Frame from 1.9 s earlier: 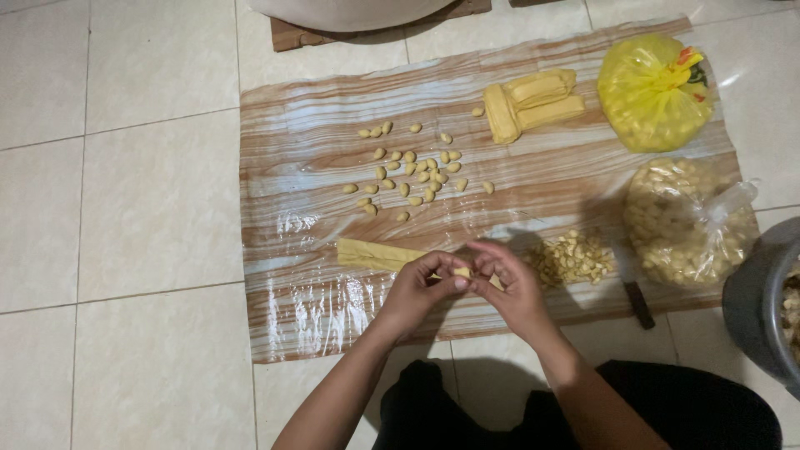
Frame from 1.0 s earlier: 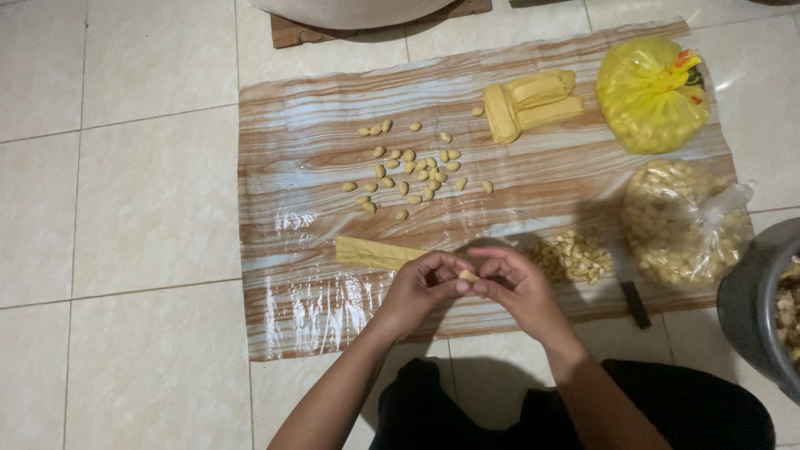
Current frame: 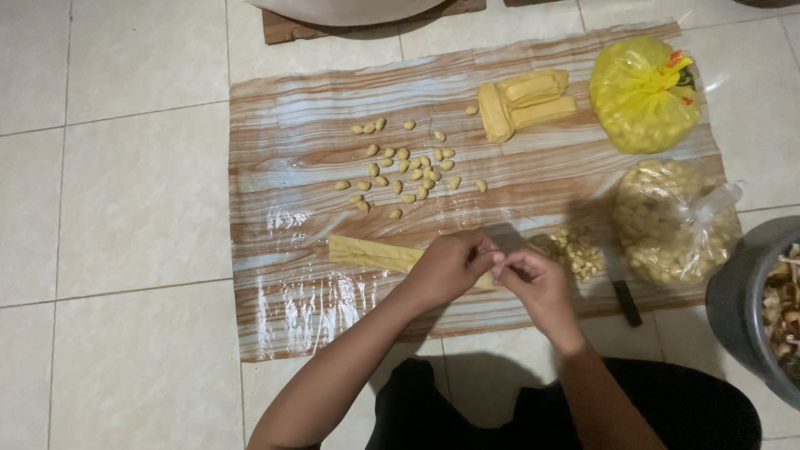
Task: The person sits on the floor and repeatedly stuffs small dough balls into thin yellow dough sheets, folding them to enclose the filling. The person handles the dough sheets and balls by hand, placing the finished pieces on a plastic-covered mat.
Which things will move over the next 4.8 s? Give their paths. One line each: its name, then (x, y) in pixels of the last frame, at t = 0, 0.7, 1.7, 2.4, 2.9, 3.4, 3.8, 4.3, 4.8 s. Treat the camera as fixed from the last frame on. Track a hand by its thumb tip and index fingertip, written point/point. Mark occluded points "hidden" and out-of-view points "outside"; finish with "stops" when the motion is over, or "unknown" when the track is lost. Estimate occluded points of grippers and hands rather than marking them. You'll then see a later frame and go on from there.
short yellow dough strip: (482, 275) (471, 276) (462, 256) (459, 292) (463, 276) (469, 256) (471, 260) (471, 266) (430, 254)
small wrapped dough ball: (499, 264) (473, 174) stops
small wrapped dough ball: hidden hidden (472, 274) (457, 295) (458, 275) (455, 256) (454, 255) (461, 255) (470, 211)
left hand: (497, 259)/(490, 254) (472, 277)/(464, 272) (468, 266)/(457, 250) (461, 280)/(456, 271) (463, 288)/(464, 273) (454, 265)/(458, 256) (455, 267)/(460, 265) (460, 277)/(466, 272) (431, 278)/(416, 255)
right hand: (495, 274)/(495, 270) (521, 259)/(520, 252) (480, 275)/(478, 265) (468, 300)/(468, 276) (475, 283)/(475, 275) (466, 277)/(468, 270) (469, 276)/(471, 267) (472, 280)/(474, 274) (472, 224)/(474, 217)

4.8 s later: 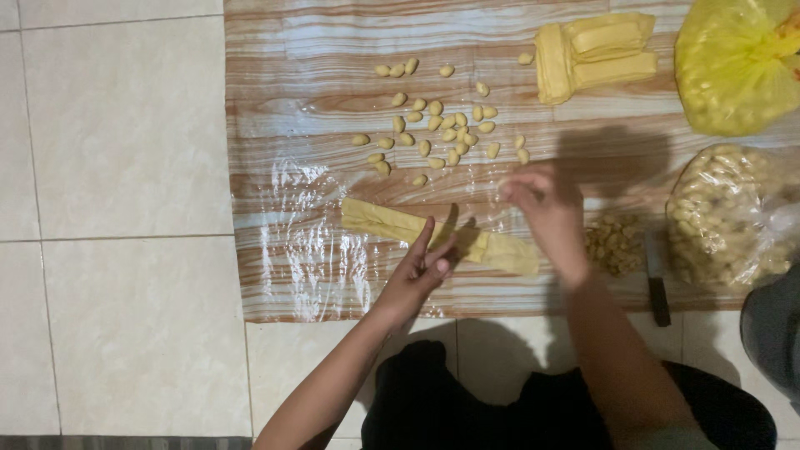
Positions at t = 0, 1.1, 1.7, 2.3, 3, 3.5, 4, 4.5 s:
long yellow dough strip: (406, 226) (383, 217) (382, 219) (442, 236) (336, 197) (212, 162) (499, 303) (515, 284)
small wrapped dough ball: (505, 190) (530, 44) stops
left hand: (445, 262)/(427, 223) (353, 204)/(347, 203) (377, 214)/(378, 210) (326, 195)/(318, 181) (199, 166)/(228, 153) outside (484, 278)/(484, 267) (493, 318)/(487, 307)
right hand: (501, 194)/(504, 185) (401, 238)/(399, 232) (392, 217)/(395, 213) (589, 236)/(577, 232) (401, 193)/(399, 163) (344, 190)/(343, 186) (578, 226)/(574, 216) (568, 223)/(568, 227)

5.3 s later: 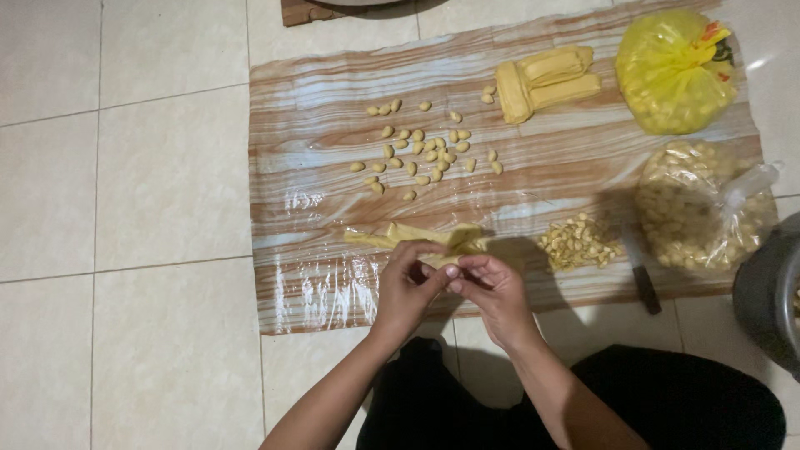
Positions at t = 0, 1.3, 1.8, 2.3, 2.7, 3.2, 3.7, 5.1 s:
long yellow dough strip: (448, 243) (444, 247) (442, 243) (448, 244) (450, 247) (441, 247) (422, 247) (428, 239)
small wrapped dough ball: (455, 271) (451, 288) (459, 286) (455, 278) hidden hidden hidden hidden
small wrapped dough ball: hidden hidden hidden hidden hidden (515, 232) (418, 267) (417, 287)
left hand: (453, 275)/(437, 252) (450, 291)/(450, 265) (452, 289)/(450, 283) (442, 268)/(450, 241) (444, 280)/(438, 274) (451, 291)/(442, 273) (445, 271)/(437, 252) (436, 270)/(434, 260)
right hand: (458, 281)/(461, 265) (459, 296)/(450, 269) (456, 299)/(456, 286) (458, 281)/(456, 271) (550, 230)/(559, 227) (521, 237)/(531, 223) (445, 266)/(452, 240) (443, 287)/(441, 272)

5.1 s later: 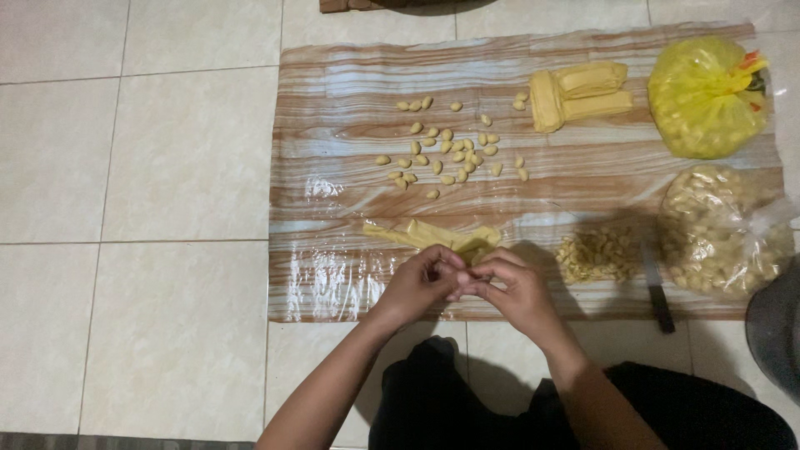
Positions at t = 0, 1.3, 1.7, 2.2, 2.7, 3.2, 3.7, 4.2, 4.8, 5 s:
long yellow dough strip: (456, 241) (455, 250) (473, 247) (473, 247) (477, 248) (479, 255) (488, 261) (469, 259) stops
small wrapped dough ball: (465, 280) (431, 200) stops
small wrapped dough ball: hidden hidden (519, 229) (475, 245) (463, 244) (465, 256) (478, 263) (474, 262) (474, 300) (483, 295)
left hand: (463, 272)/(460, 263) (433, 255)/(425, 249) (463, 249)/(458, 242) (478, 252)/(472, 238) (468, 259)/(462, 245) (472, 265)/(466, 251) (486, 275)/(479, 257) (479, 273)/(479, 261) (474, 286)/(472, 279) (479, 302)/(475, 294)
right hand: (467, 291)/(466, 276) (565, 238)/(568, 234) (520, 234)/(522, 226) (482, 255)/(485, 244) (642, 352)/(645, 325) (656, 396)/(657, 347) (591, 380)/(585, 312) (477, 287)/(477, 245) (478, 307)/(475, 287) (482, 301)/(483, 293)

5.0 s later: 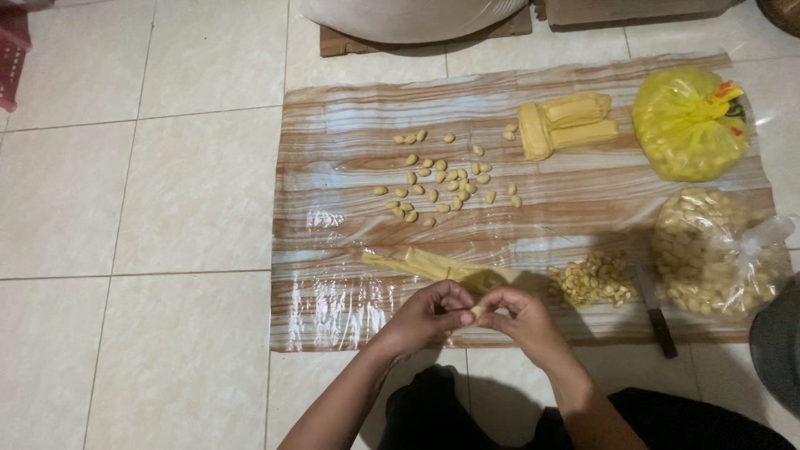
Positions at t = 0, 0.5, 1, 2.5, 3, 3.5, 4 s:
long yellow dough strip: (460, 274) (461, 271) (464, 272) (468, 271) (466, 276) (471, 287) (455, 268)
small wrapped dough ball: (476, 311) (466, 309) (458, 307) hidden hidden hidden hidden
small wrapped dough ball: hidden hidden hidden (534, 248) (477, 280) (468, 302) (475, 293)
left hand: (472, 317)/(468, 310) (465, 302)/(463, 286) (464, 311)/(458, 306) (476, 304)/(466, 286) (477, 291)/(474, 277) (470, 291)/(462, 279) (481, 308)/(481, 291)
right hand: (476, 318)/(476, 310) (469, 319)/(468, 301) (463, 318)/(465, 312) (534, 252)/(540, 250) (480, 297)/(484, 281) (472, 313)/(476, 290) (482, 300)/(480, 281)

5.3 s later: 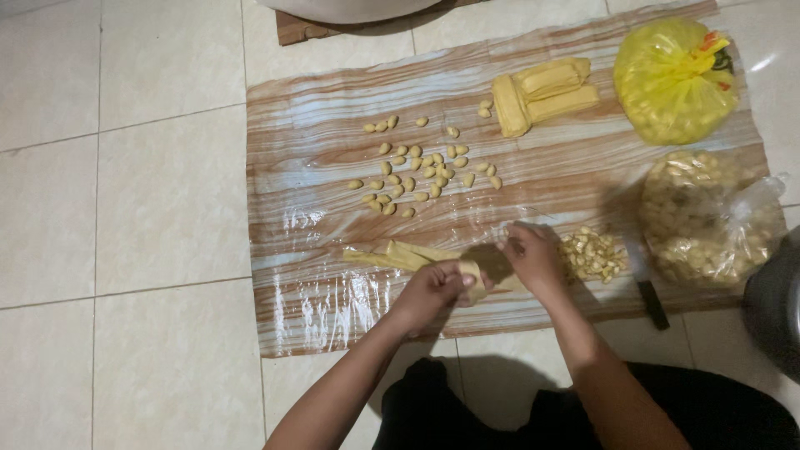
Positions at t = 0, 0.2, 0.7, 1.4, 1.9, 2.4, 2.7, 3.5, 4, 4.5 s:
long yellow dough strip: (459, 265) (482, 253) (471, 255) (481, 285) (478, 284) (463, 272) (468, 269) (473, 267) (456, 251) (466, 278)
small wrapped dough ball: hidden hidden (471, 249) (464, 289) (466, 285) (461, 300) (475, 299) (462, 178) stops
small pale filling piece: hidden hidden hidden hidden hidden hidden hidden hidden (469, 258) (469, 281)
left hand: (477, 280)/(487, 278) (451, 253)/(472, 234) (479, 267)/(461, 260) (467, 273)/(466, 259) (471, 295)/(472, 276) (461, 291)/(456, 280) (474, 301)/(468, 296) (467, 287)/(464, 285) (472, 260)/(460, 247) (466, 282)/(469, 266)
right hand: (505, 250)/(505, 230) (497, 242)/(498, 223) (488, 245)/(487, 234) (461, 294)/(468, 267) (474, 285)/(473, 268) (470, 307)/(469, 291) (476, 310)/(477, 305) (575, 215)/(575, 211) (479, 267)/(478, 256) (463, 299)/(470, 277)

